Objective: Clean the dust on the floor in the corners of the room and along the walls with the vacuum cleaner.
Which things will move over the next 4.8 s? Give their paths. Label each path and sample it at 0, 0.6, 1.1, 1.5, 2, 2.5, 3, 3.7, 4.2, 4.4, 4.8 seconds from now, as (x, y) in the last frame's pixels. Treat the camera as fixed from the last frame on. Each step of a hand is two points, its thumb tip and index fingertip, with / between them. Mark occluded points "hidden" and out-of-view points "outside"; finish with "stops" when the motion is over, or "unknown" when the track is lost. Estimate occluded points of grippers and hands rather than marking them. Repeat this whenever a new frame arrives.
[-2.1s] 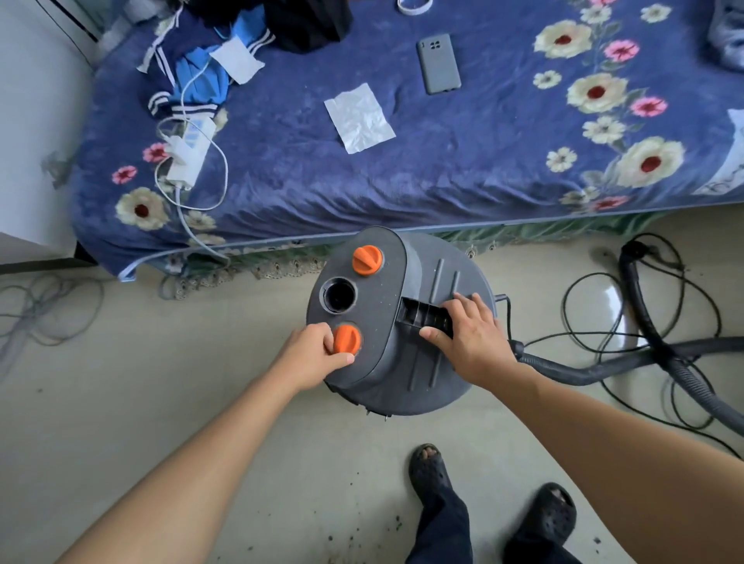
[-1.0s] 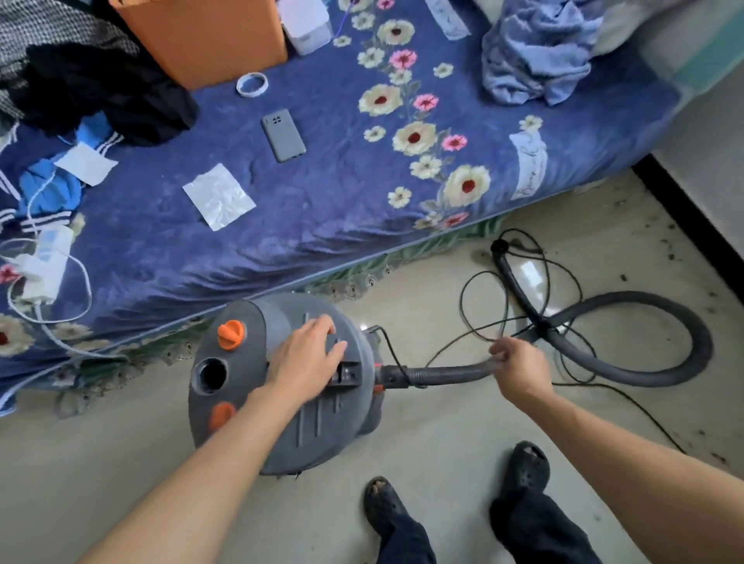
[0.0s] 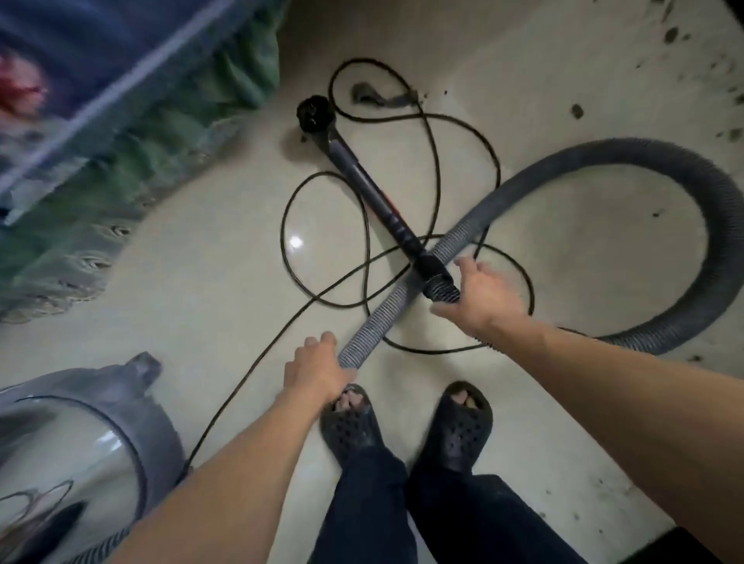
grey vacuum hose with black and orange handle and brush nozzle: (409, 243) (446, 223) (646, 113) outside outside outside (605, 11) (526, 39) (520, 50) (535, 34) outside
left hand: (355, 369)/(334, 344) (359, 255)/(360, 276) outside unknown
right hand: (431, 303)/(456, 262) (478, 311)/(494, 299) outside outside outside outside outside (604, 63)/outside (600, 83)/(608, 30) (600, 71)/(616, 17) (604, 34)/outside

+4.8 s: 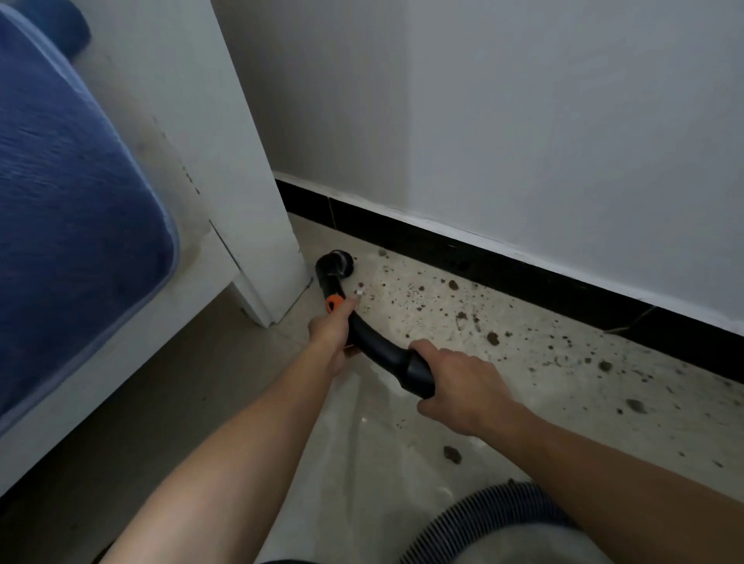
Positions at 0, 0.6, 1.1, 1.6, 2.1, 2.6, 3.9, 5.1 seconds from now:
grey vacuum hose with black and orange handle and brush nozzle: (373, 345) (388, 344) (376, 412) (386, 384) (424, 361) (359, 404) (430, 412) (491, 376)
left hand: (359, 297)/(349, 315) (368, 291)/(359, 305) (351, 354)/(347, 364) (362, 333)/(354, 344) (403, 308)/(389, 318) (328, 357)/(317, 370) (406, 354)/(393, 373) (460, 313)/(447, 323)
right hand: (418, 394)/(410, 347) (427, 396)/(422, 344) (431, 474)/(418, 415) (441, 443)/(428, 390) (466, 415)/(469, 373) (413, 444)/(401, 402) (456, 463)/(461, 437) (503, 415)/(517, 401)

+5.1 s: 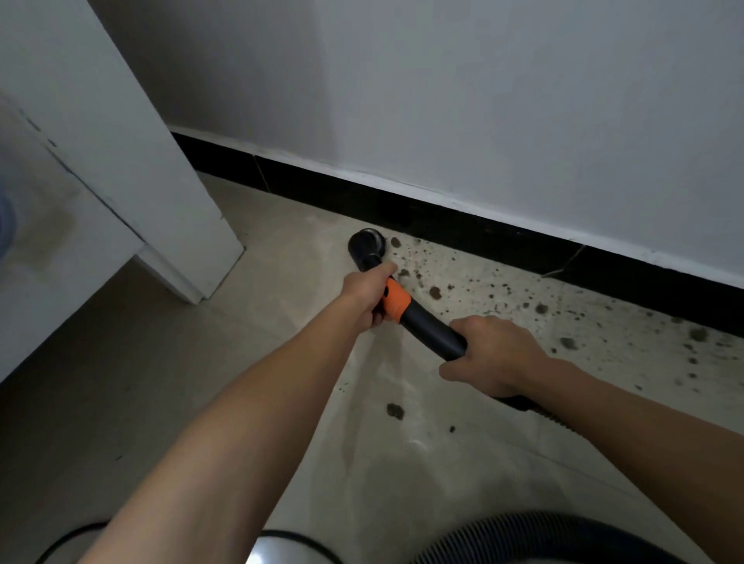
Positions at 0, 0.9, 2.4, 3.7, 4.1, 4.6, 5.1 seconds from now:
grey vacuum hose with black and orange handle and brush nozzle: (428, 329) (433, 354) (548, 396) (494, 334) (463, 343) (428, 518) outside
left hand: (396, 268)/(385, 281) (402, 281)/(391, 300) (498, 324)/(482, 343) (453, 271)/(444, 289) (420, 283)/(411, 302) (354, 449)/(350, 475) outside
right hand: (438, 366)/(451, 351) (449, 400)/(460, 379) (576, 445)/(583, 424) (508, 371)/(514, 352) (483, 380)/(485, 358) outside/(467, 532) outside

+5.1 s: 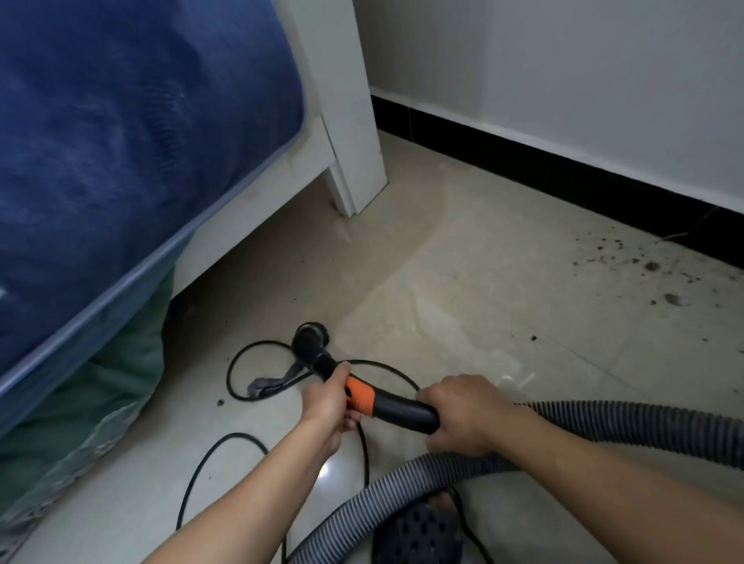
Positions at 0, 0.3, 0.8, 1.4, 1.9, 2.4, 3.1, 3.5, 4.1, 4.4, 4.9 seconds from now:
grey vacuum hose with black and orange handle and brush nozzle: (400, 410) (403, 417) (366, 385) (441, 326) (619, 449) (741, 492) (710, 401) outside hidden hidden (614, 368)
left hand: (349, 366)/(349, 388) (348, 374)/(347, 395) (317, 351)/(318, 371) (410, 280)/(402, 298) (563, 373)/(547, 394) (666, 395)/(658, 435) (619, 371)/(591, 381) (675, 368)/(633, 377) outside outside (572, 279)/(537, 298)
right hand: (427, 438)/(422, 414) (429, 445)/(424, 420) (392, 409)/(385, 390) (461, 352)/(465, 337) (644, 501)/(663, 491) outside (725, 438)/(738, 422) outside unknown

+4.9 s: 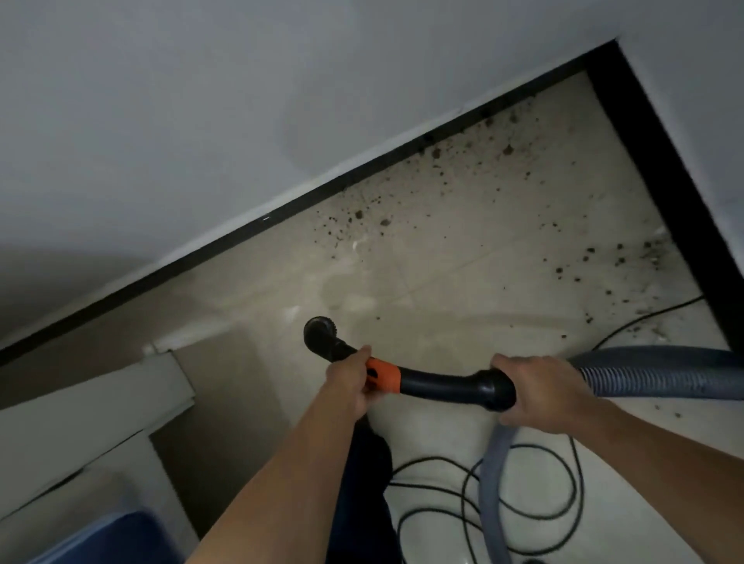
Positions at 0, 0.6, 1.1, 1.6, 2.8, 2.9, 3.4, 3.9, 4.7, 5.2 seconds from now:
grey vacuum hose with black and orange handle and brush nozzle: (432, 386) (478, 380) (452, 297) (428, 333) (391, 297) (389, 285) (370, 291) (420, 271) (462, 322) (464, 321)
left hand: (372, 349)/(368, 360) (443, 342)/(433, 347) (418, 256)/(412, 267) (390, 299)/(386, 308) (355, 267)/(352, 275) (356, 250)/(352, 257) (343, 247)/(336, 253) (399, 225)/(391, 233) (444, 273)/(434, 282) (451, 273)/(438, 281)
right hand: (494, 417)/(496, 383) (488, 388)/(493, 378) (459, 307)/(467, 300) (436, 340)/(443, 332) (397, 306)/(401, 293) (395, 297)/(399, 280) (374, 304)/(380, 287) (424, 282)/(431, 270) (461, 335)/(470, 320) (464, 334)/(472, 318)

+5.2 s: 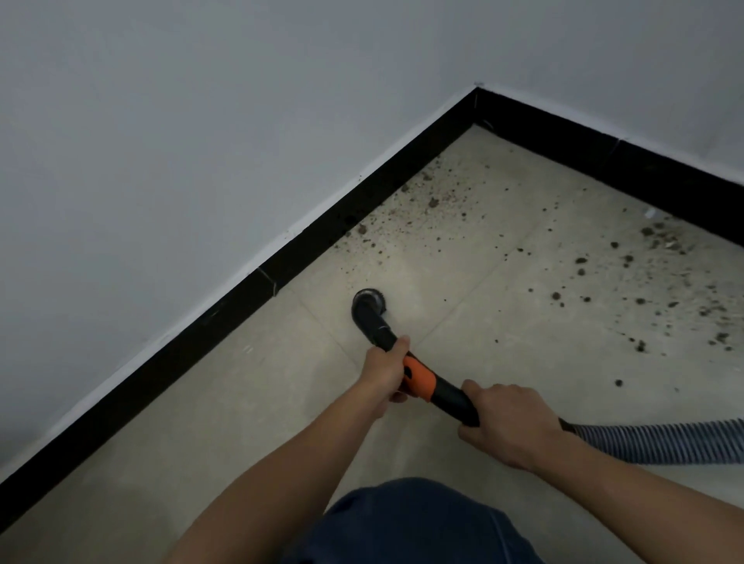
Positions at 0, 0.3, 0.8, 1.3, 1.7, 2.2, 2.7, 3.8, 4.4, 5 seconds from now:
grey vacuum hose with black and orange handle and brush nozzle: (450, 399) (422, 365) (432, 345) (447, 290) (401, 320) (444, 276) (451, 264) (498, 232) (470, 322) (525, 240)
left hand: (405, 336)/(398, 354) (385, 306)/(379, 322) (393, 294)/(385, 314) (412, 242)/(405, 261) (361, 275)/(359, 294) (410, 229)/(404, 248) (423, 217)/(413, 234) (477, 184)/(467, 202) (439, 263)/(432, 282) (508, 190)/(493, 208)
right hand: (453, 418)/(460, 391) (427, 382)/(437, 364) (441, 360)/(446, 339) (449, 303)/(460, 291) (407, 330)/(414, 313) (447, 285)/(455, 270) (453, 274)/(463, 259) (498, 244)/(512, 233) (472, 332)/(481, 316) (525, 254)/(539, 243)

